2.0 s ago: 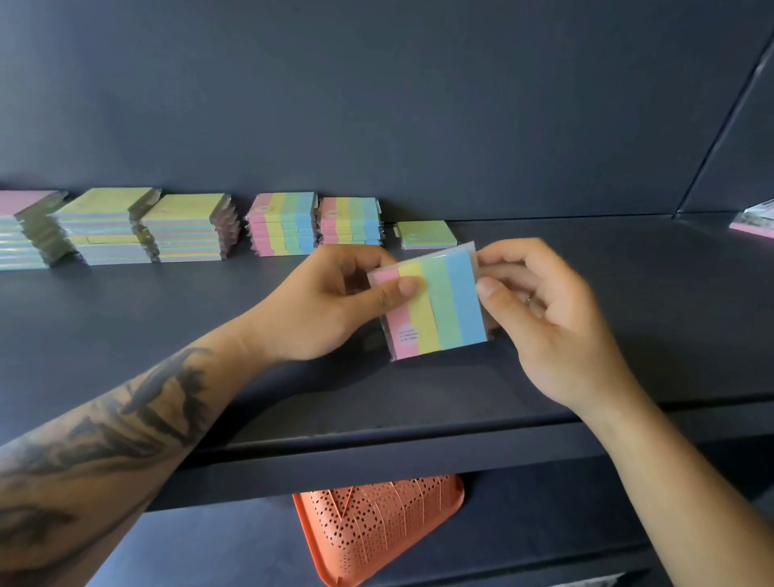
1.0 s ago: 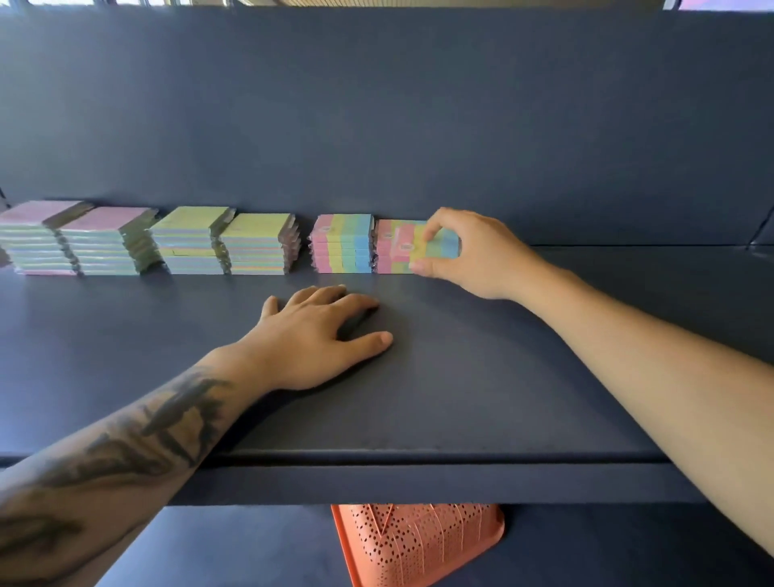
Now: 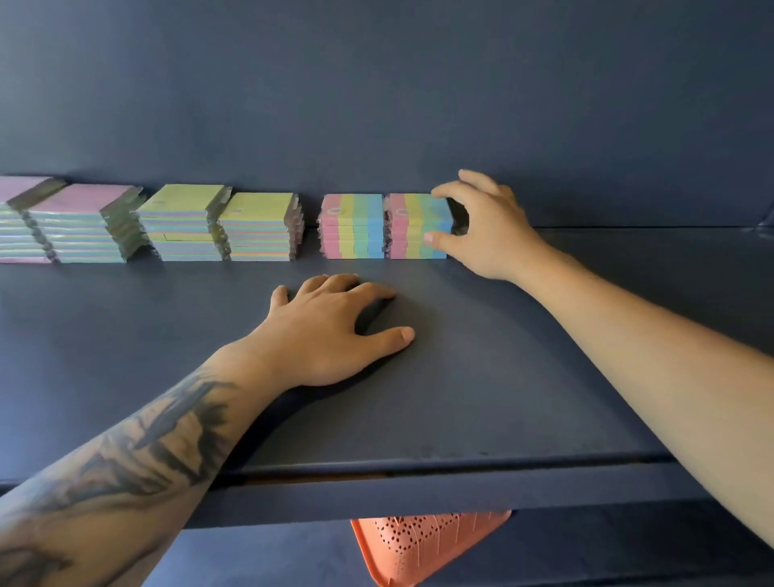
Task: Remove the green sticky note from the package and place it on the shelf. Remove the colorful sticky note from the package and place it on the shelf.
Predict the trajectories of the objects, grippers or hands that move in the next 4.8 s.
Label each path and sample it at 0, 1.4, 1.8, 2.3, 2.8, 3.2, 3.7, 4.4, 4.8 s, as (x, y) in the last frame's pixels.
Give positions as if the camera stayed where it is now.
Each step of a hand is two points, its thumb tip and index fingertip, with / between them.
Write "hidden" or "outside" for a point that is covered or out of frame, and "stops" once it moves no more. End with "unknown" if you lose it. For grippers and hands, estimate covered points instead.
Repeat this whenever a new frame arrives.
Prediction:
left hand: (411, 326)/(397, 290) outside outside outside outside outside outside outside outside
right hand: (428, 239)/(433, 198) outside outside outside outside outside outside outside outside

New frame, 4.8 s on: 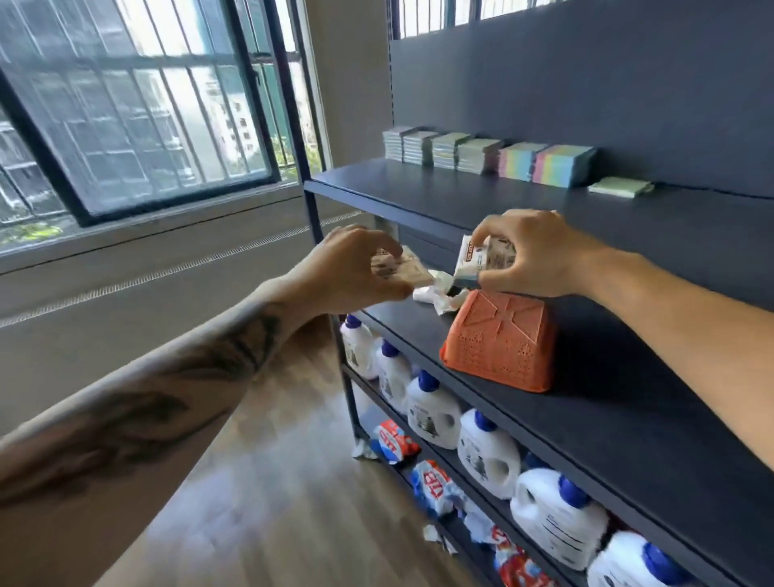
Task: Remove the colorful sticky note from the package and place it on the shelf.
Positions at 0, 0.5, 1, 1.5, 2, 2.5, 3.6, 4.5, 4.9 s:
rainbow striped sticky note pack: (485, 259) (558, 209) (578, 196) (594, 172) (581, 170) (568, 182) (517, 141) stops
green sticky note pack: (403, 267) (496, 214) (531, 202) (531, 203) (531, 203) (531, 203) (531, 203) (529, 196) (534, 184)
left hand: (413, 289)/(404, 256) (497, 221)/(497, 203) (545, 188)/(567, 181) (570, 181)/(587, 172) (577, 161)/(574, 174) (565, 164)/(568, 178) (475, 183)/(481, 179) (522, 198)/(539, 193) (527, 160)/(525, 189)
right hand: (475, 276)/(471, 244) (548, 225)/(548, 206) (563, 213)/(576, 198) (601, 167)/(600, 179) (598, 169)/(621, 158) (556, 204)/(575, 181) (510, 149)/(526, 143) (534, 203)/(541, 194) (539, 188)/(545, 188)

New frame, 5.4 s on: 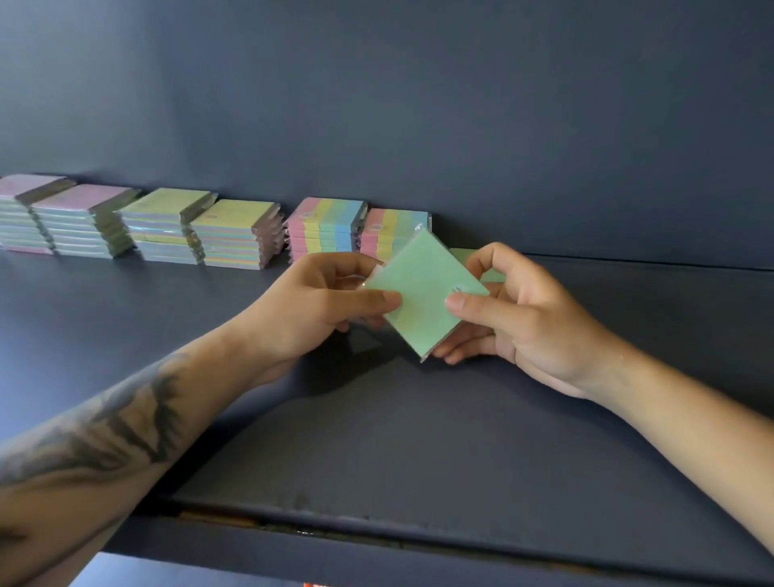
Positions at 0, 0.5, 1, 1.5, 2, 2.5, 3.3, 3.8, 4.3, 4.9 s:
green sticky note pack: (424, 292) (431, 281) (431, 299) (489, 273) (537, 268) (546, 271) stops
left hand: (400, 308)/(394, 291) (405, 293)/(410, 293) (405, 292)/(405, 306) (434, 353)/(420, 309) (430, 352)/(418, 310) (431, 352)/(416, 309) (432, 365)/(422, 315) outside unknown
right hand: (442, 308)/(464, 286) (456, 304)/(471, 267) (428, 363)/(421, 276) (480, 300)/(479, 264) (531, 293)/(525, 265) (545, 289)/(536, 265) (552, 277)/(563, 244) outside unknown

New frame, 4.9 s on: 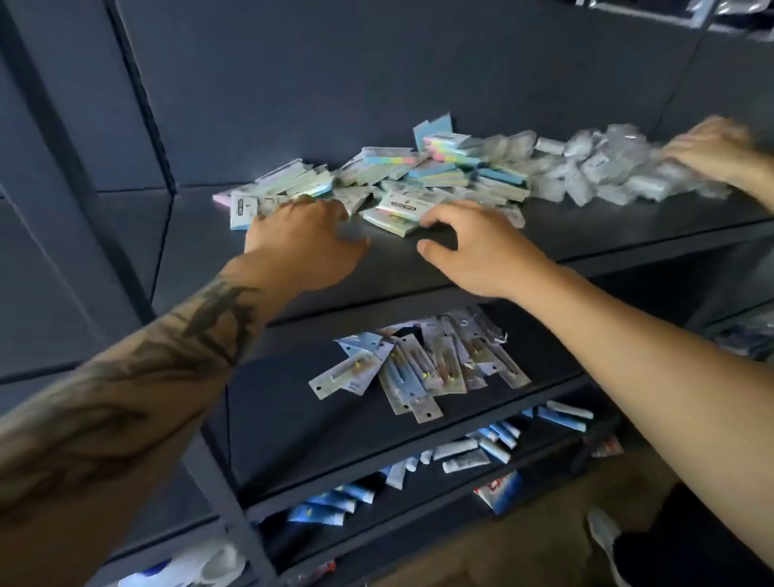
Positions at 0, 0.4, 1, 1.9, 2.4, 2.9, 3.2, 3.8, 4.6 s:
rainbow striped sticky note pack: (248, 211) (268, 200) (295, 254) hidden hidden hidden outside outside outside
rainbow striped sticky note pack: (409, 205) (401, 205) (377, 223) outside hidden outside outside outside outside
left hand: (367, 235)/(342, 232) (309, 215)/(286, 210) (324, 252)/(305, 246) unknown
right hand: (420, 240)/(421, 223) (393, 217)/(395, 195) (375, 240)/(365, 223) outside unknown

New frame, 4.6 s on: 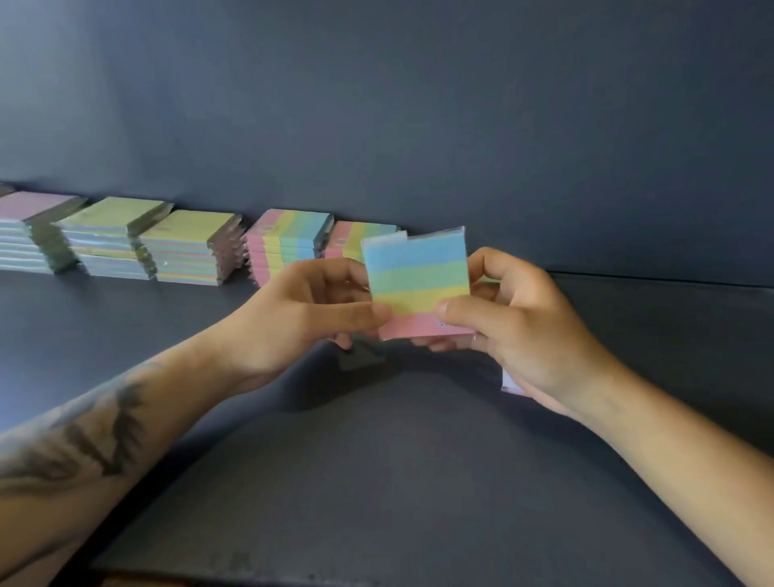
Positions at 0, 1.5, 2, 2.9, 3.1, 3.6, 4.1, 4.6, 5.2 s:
rainbow striped sticky note pack: (418, 284) (361, 232) stops
rainbow striped sticky note pack: (513, 381) (513, 381) (513, 381) (558, 383) (554, 359) (507, 332) (314, 241) (278, 222) (275, 220)
left hand: (385, 323)/(383, 304) (299, 351)/(298, 323) (306, 353)/(301, 324) (519, 401)/(525, 358) (516, 354)/(517, 355) (477, 307)/(465, 339) (252, 353)/(263, 320) (240, 368)/(243, 321) (233, 366)/(244, 321)
right hand: (436, 314)/(443, 295) (342, 250)/(346, 225) (371, 266)/(372, 229) (576, 405)/(565, 373) (595, 328)/(586, 357) (505, 386)/(520, 321) (313, 265)/(322, 243) (273, 237)/(283, 227) (281, 247)/(288, 201)

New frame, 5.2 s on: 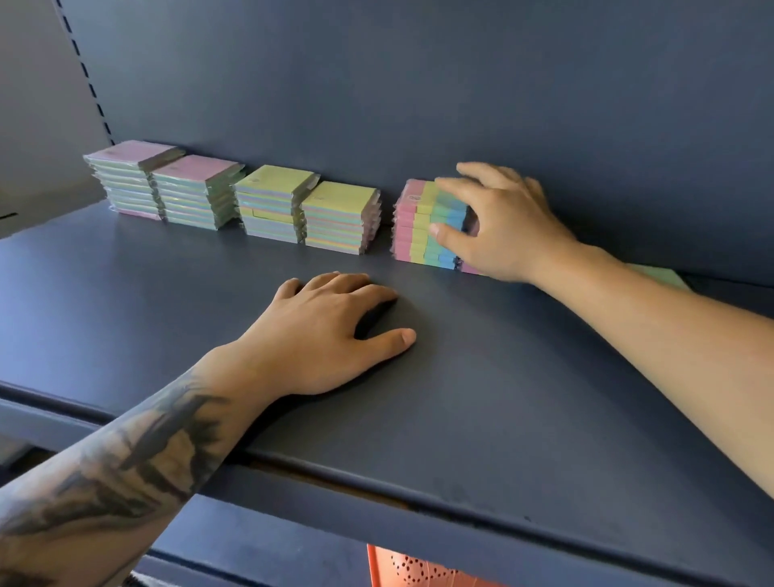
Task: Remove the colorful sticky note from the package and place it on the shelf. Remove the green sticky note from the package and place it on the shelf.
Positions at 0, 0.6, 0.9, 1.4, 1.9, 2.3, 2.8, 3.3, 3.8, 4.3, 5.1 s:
rainbow striped sticky note pack: (431, 197) (447, 200) stops
sticky note pack with barcode label: hidden hidden outside outside outside outside outside outside hidden hidden (636, 532)
left hand: (413, 329)/(398, 290) outside/(701, 459) unknown
right hand: (436, 224)/(441, 180) outside unknown

